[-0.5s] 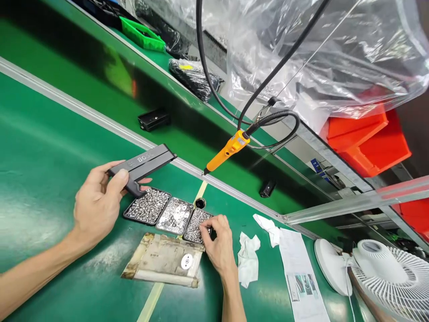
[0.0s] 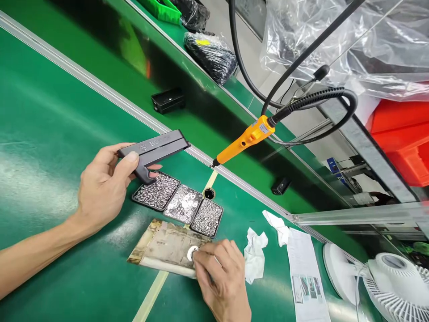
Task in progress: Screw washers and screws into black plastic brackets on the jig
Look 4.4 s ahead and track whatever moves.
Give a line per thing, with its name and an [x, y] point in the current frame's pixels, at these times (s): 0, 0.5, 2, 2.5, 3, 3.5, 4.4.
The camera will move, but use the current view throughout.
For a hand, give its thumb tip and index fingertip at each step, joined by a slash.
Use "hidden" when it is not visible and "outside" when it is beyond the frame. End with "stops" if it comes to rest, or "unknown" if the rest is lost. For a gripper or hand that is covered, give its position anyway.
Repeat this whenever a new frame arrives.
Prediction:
black plastic bracket: [151, 151] [154, 152] [167, 160] [183, 192] [229, 240] [211, 238] [188, 254]
left hand: [137, 153]/[139, 145] [140, 153]/[140, 147] [144, 162]/[147, 154] [161, 202]/[162, 179] unknown
right hand: [199, 255]/[193, 255] [199, 254]/[193, 252] [207, 252]/[201, 252] unknown

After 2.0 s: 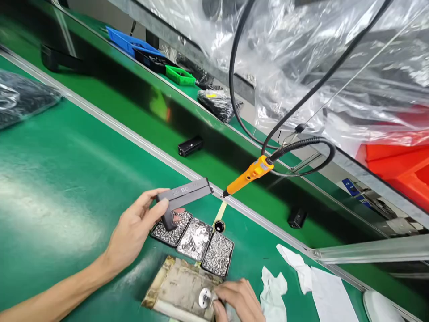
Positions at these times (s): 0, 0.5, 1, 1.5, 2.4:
black plastic bracket: [183, 196] [196, 227] [243, 281] [224, 279] [202, 298]
left hand: [166, 200]/[167, 191] [177, 237]/[179, 215] unknown

